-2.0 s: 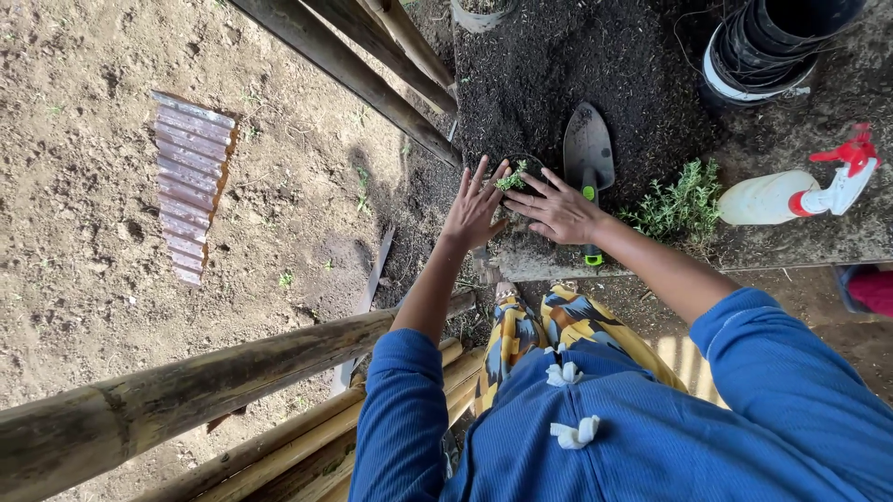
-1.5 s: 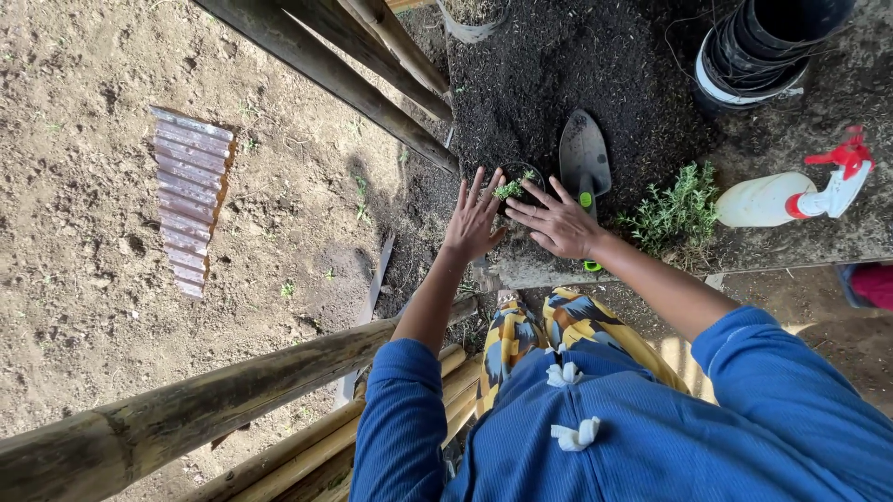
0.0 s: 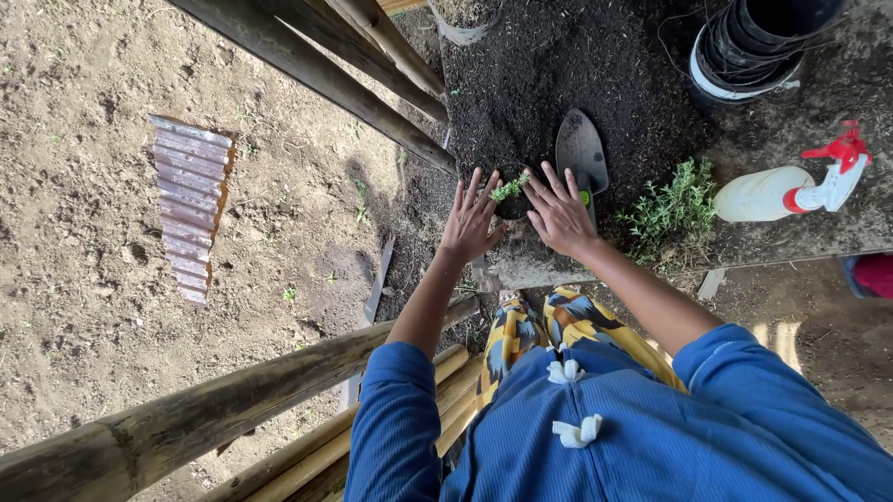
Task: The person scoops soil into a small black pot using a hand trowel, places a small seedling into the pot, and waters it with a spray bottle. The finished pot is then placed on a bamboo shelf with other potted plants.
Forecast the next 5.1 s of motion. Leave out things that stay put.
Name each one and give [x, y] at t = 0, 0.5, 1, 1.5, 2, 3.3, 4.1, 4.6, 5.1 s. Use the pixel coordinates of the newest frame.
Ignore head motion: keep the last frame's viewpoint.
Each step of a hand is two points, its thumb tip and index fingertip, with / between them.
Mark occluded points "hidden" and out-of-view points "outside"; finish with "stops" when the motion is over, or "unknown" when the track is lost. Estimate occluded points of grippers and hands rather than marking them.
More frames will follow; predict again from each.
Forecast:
white spray bottle with red trigger: [780, 194] [780, 194] [776, 193] [658, 305] [637, 306] [634, 312] [634, 322] [642, 316] [649, 319]
left hand: [504, 225]/[502, 179] [491, 252]/[462, 215] [483, 297]/[461, 271] [484, 307]/[456, 279] [484, 314]/[457, 286] [490, 313]/[468, 282] stops
right hand: [526, 210]/[522, 183] [620, 240]/[622, 237] [790, 168]/[806, 138] [621, 276]/[626, 276] [596, 266]/[603, 270] [593, 277]/[601, 272] [589, 289]/[595, 287] [600, 273]/[607, 274] [602, 278]/[609, 277]

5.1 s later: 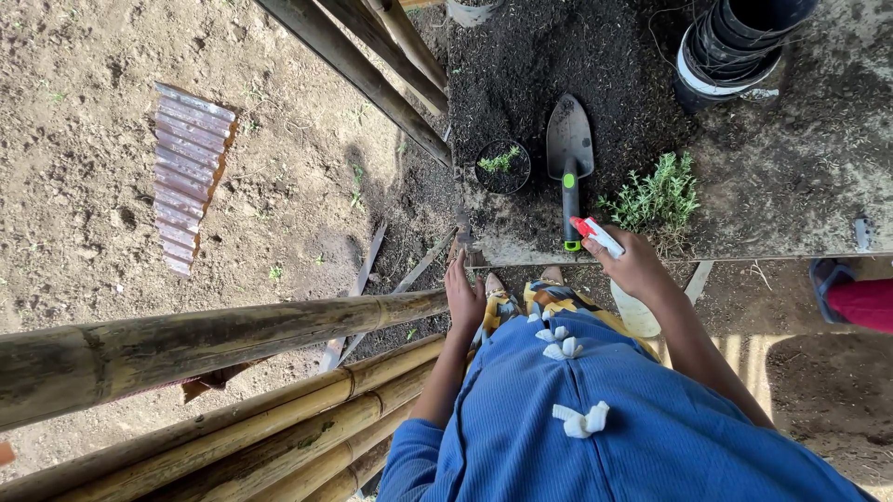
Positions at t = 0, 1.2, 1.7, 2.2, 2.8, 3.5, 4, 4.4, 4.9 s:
white spray bottle with red trigger: [629, 290] [632, 290] [633, 289] [626, 290] [763, 227] [754, 188] stops
left hand: [480, 280]/[463, 249] [476, 277]/[459, 247] [476, 277]/[460, 246] [477, 277]/[463, 245] [476, 259]/[460, 234] [480, 193]/[456, 168] [489, 193]/[487, 181] [490, 183]/[492, 182] [485, 189]/[483, 186]
right hand: [588, 244]/[594, 248] [590, 239]/[599, 245] [592, 237]/[600, 242] [583, 241]/[590, 243] [803, 167]/[793, 143] [812, 184]/outside [510, 133]/[506, 105] [501, 125]/[492, 120] [528, 154]/[523, 144]

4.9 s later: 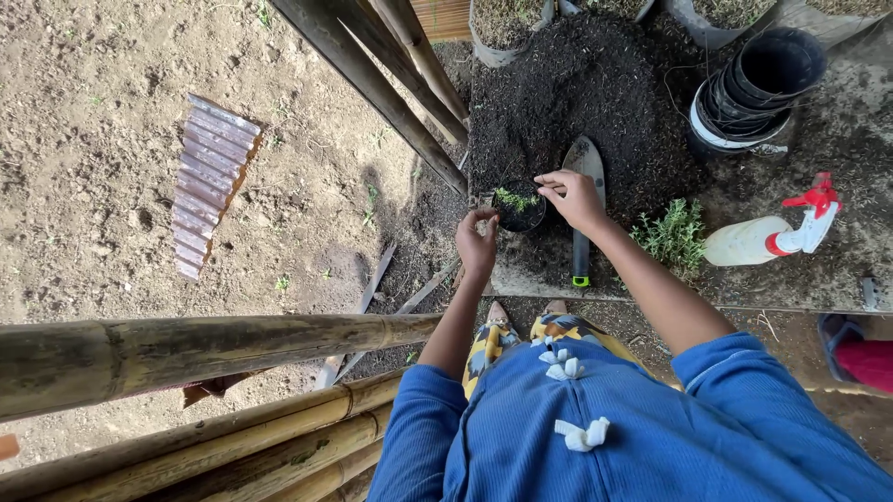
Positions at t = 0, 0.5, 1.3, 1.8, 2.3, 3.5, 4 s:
small black pot with seedling: [519, 205] [519, 207] [535, 112] outside outside outside outside
left hand: [496, 216]/[494, 212] [496, 219]/[496, 218] [503, 101]/[501, 99] outside outside outside outside
right hand: [539, 186]/[536, 175] [547, 189]/[541, 184] [585, 85]/[575, 76] outside outside outside outside

